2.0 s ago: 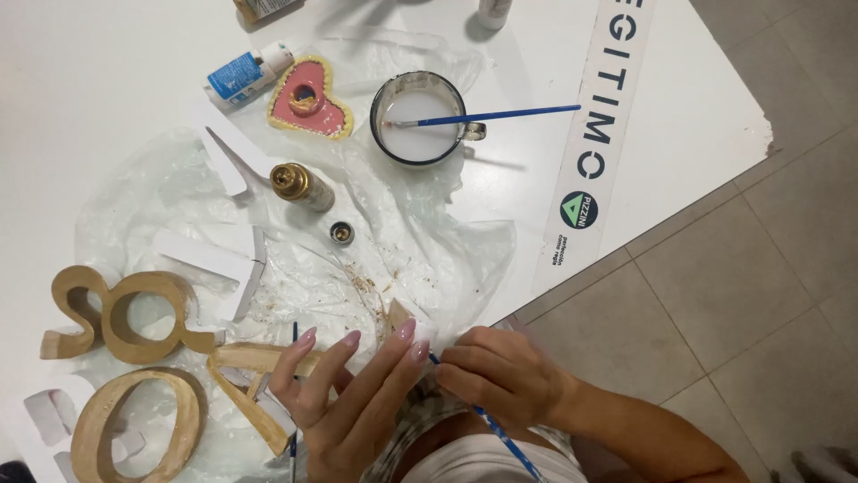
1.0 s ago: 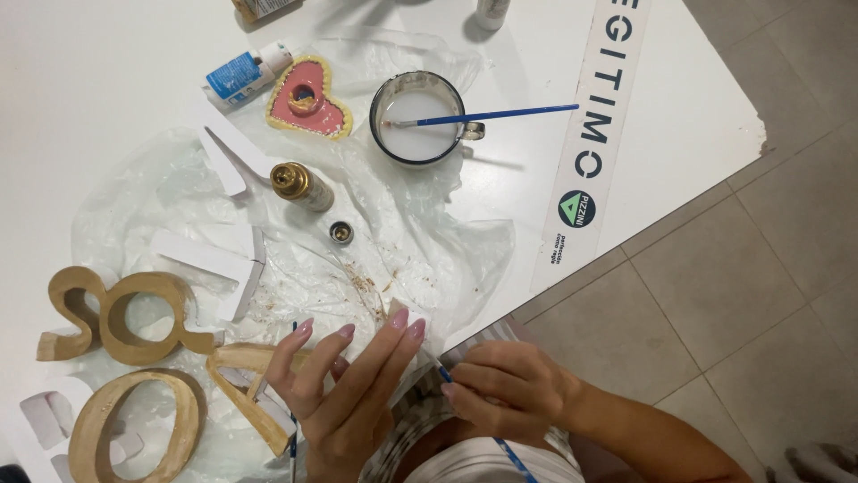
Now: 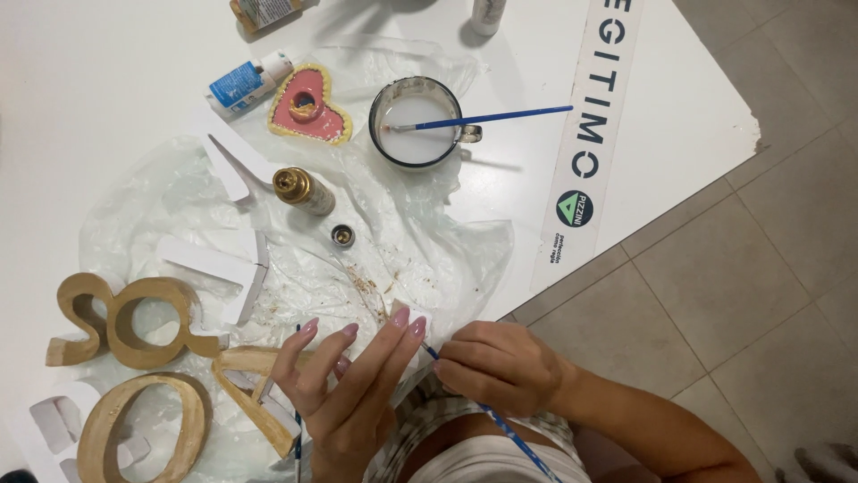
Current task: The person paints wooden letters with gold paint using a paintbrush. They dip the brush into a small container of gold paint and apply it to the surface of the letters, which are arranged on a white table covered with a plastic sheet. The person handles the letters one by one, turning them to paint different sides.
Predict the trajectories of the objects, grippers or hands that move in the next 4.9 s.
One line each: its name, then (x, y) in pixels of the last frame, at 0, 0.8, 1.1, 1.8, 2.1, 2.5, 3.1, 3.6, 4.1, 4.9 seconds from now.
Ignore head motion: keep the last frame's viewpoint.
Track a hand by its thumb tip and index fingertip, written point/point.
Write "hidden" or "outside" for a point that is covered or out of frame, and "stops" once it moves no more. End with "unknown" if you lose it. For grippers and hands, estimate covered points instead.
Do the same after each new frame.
paint-stained blue paintbrush: (488, 411) (504, 432) (512, 435) (495, 424) (544, 420) (492, 406) (508, 389) (527, 359) (537, 366) (545, 380)
left hand: (353, 363)/(419, 325) (376, 354)/(419, 324) (371, 353)/(419, 322) (356, 357)/(416, 325) (346, 363)/(409, 337) (353, 367)/(415, 339) (348, 366)/(413, 339) (344, 367)/(411, 341) (364, 375)/(416, 345) (357, 379)/(414, 345)
right hand: (445, 374)/(440, 364) (461, 382)/(463, 387) (470, 394)/(476, 400) (446, 374)/(450, 376) (481, 390)/(481, 382) (441, 374)/(437, 363) (452, 360)/(440, 363) (476, 353)/(461, 352) (484, 366)/(466, 361) (486, 374)/(461, 373)

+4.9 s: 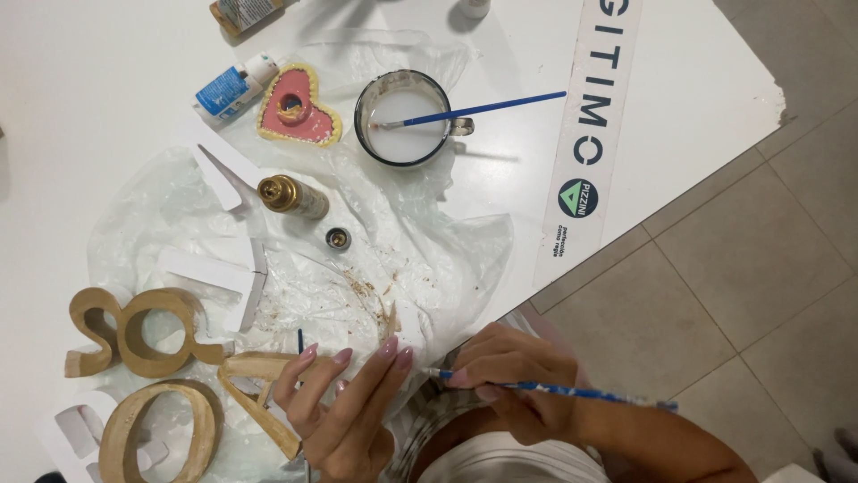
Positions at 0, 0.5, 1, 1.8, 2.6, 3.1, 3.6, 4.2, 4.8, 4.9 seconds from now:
paint-stained blue paintbrush: (543, 388) (541, 386) (521, 337) (500, 401) (443, 214) (329, 204) (355, 217) (528, 357) (514, 370) (515, 361)
white and gold wooden letter V: (395, 353) (397, 353) (397, 353) (397, 350) (371, 368) (365, 367) (367, 362) (386, 346) (398, 341) (399, 340)
left hand: (348, 391)/(408, 353) (359, 387)/(412, 357) (366, 382)/(411, 355) (361, 384)/(410, 350) (356, 392)/(396, 357) (365, 372)/(393, 356) (365, 367)/(395, 354) (354, 381)/(400, 360) stops
right hand: (481, 383)/(456, 381) (484, 387)/(459, 385) (497, 342)/(483, 345) (481, 392)/(483, 391) (402, 210)/(373, 197) (279, 202)/(280, 212) (305, 204)/(303, 222) (504, 353)/(509, 362) (485, 365)/(483, 367) (484, 357)/(484, 359)

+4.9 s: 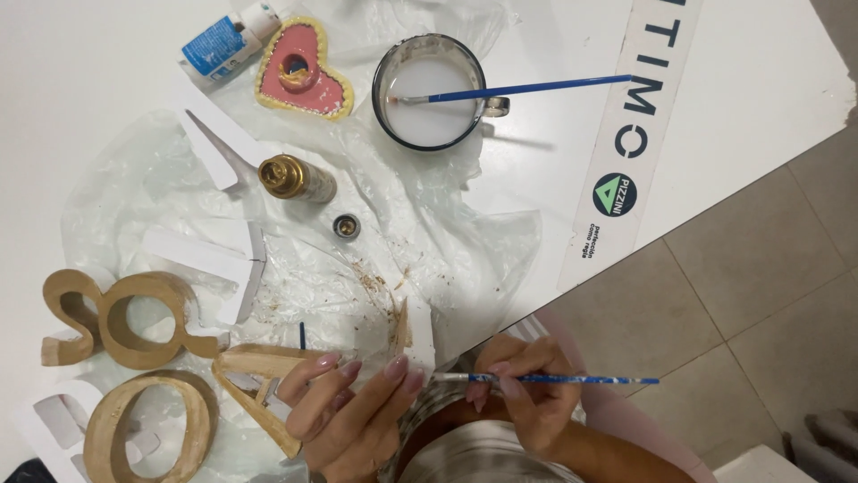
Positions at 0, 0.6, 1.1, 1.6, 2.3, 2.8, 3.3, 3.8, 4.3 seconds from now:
paint-stained blue paintbrush: (536, 378) (546, 384) (546, 384) (548, 384) (541, 422) (549, 407) (550, 399) (552, 396) (562, 385)
left hand: (365, 397)/(421, 378) (354, 404)/(426, 378) (371, 400)/(426, 375) (375, 401)/(430, 376) (360, 386)/(431, 360) (370, 408)/(421, 371) (371, 405)/(424, 370) (376, 416)/(423, 370) (374, 400)/(425, 370)
right hand: (502, 370)/(503, 373) (502, 378)/(503, 380) (508, 375)/(507, 377) (504, 372)/(502, 370) (481, 386)/(482, 380) (485, 391)/(484, 385) (487, 391)/(482, 384) (489, 391)/(481, 390) (510, 386)/(500, 386)

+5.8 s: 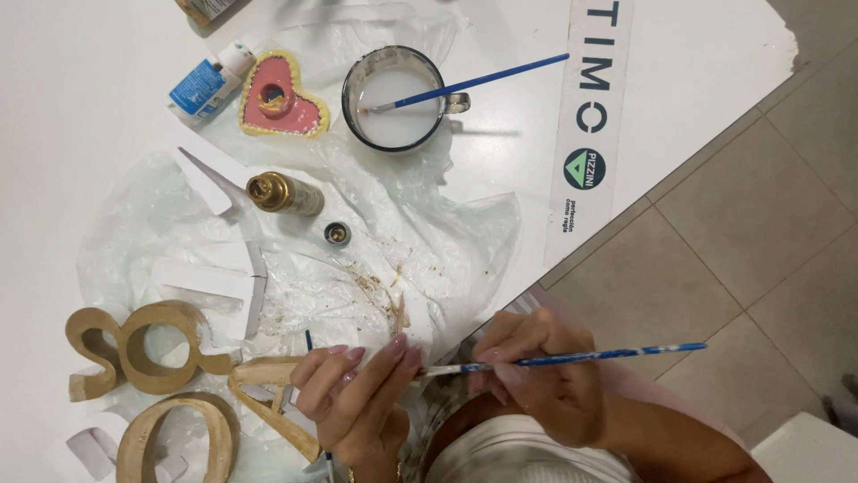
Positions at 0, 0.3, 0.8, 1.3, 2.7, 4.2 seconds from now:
paint-stained blue paintbrush: (555, 358) (551, 353) (541, 358) (549, 356) (555, 360) (701, 310)
white and gold wooden letter V: (409, 343) (410, 344) (411, 342) (414, 340) (413, 343) (545, 278)
left hand: (369, 395)/(420, 356) (371, 398)/(419, 354) (370, 388)/(420, 354) (378, 386)/(422, 354) (397, 371)/(423, 352) (457, 408)/(463, 387)
right hand: (500, 361)/(486, 360) (502, 355)/(497, 353) (493, 361)/(483, 357) (493, 358)/(485, 353) (495, 352)/(494, 347) (630, 292)/(671, 287)

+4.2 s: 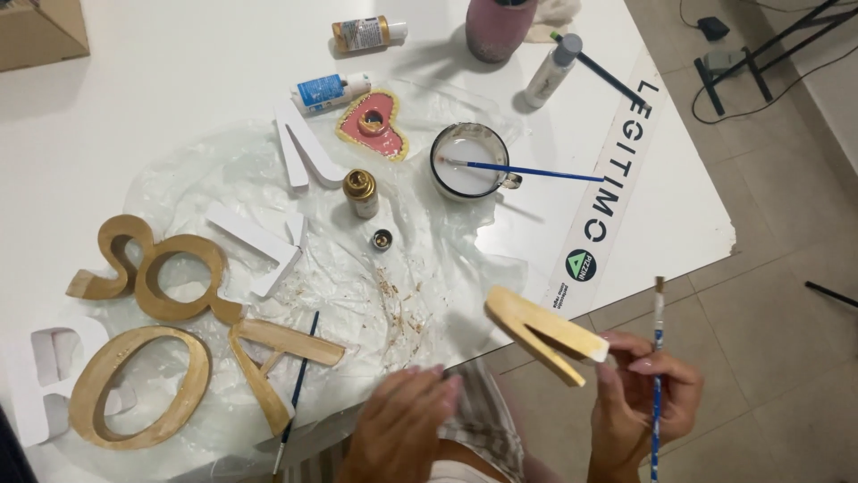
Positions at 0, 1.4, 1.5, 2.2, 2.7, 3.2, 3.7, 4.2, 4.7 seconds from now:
paint-stained blue paintbrush: (657, 386) (480, 346) (474, 350) (441, 310) (480, 367) (449, 340) (438, 312) (434, 320) (445, 324)
white and gold wooden letter V: (543, 331) (383, 319) (378, 321) (361, 329) (322, 320) (307, 318) stops
left hand: (447, 413)/(457, 396) (423, 393)/(429, 375) (416, 393)/(423, 377) (309, 326)/(373, 299) (261, 312)/(325, 289) (252, 316)/(311, 287) (244, 319)/(305, 284) (251, 318)/(309, 286) (251, 317)/(310, 286)
right hand: (607, 360)/(638, 364) (429, 329)/(456, 322) (426, 331)/(452, 324) (386, 311)/(404, 291) (436, 355)/(396, 323) (418, 331)/(391, 331) (411, 298)/(391, 302) (402, 306)/(379, 316) (410, 311)/(386, 321)

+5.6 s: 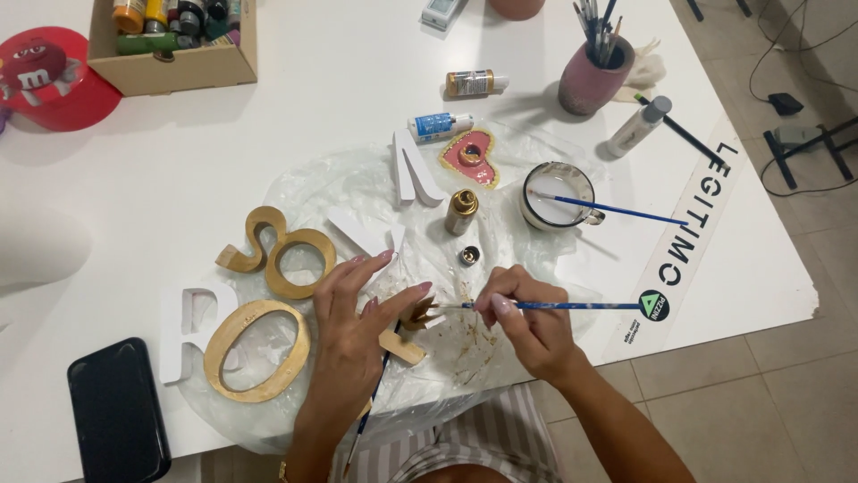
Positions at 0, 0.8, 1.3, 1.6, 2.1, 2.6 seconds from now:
paint-stained blue paintbrush: (534, 306) (551, 301) (511, 298) (508, 306) (496, 337) (627, 347)
white and gold wooden letter V: (416, 314) (417, 311) (419, 312) (420, 313) (421, 317) (437, 325)
left hand: (368, 307)/(424, 285) (360, 313)/(424, 285) (366, 311)/(426, 288) (365, 316)/(427, 288) (364, 320)/(432, 291) (380, 325)/(456, 301)
right hand: (496, 296)/(478, 307) (511, 290)/(497, 308) (469, 296)/(467, 306) (465, 300)/(465, 310) (448, 325)/(459, 334) (585, 318)/(562, 327)

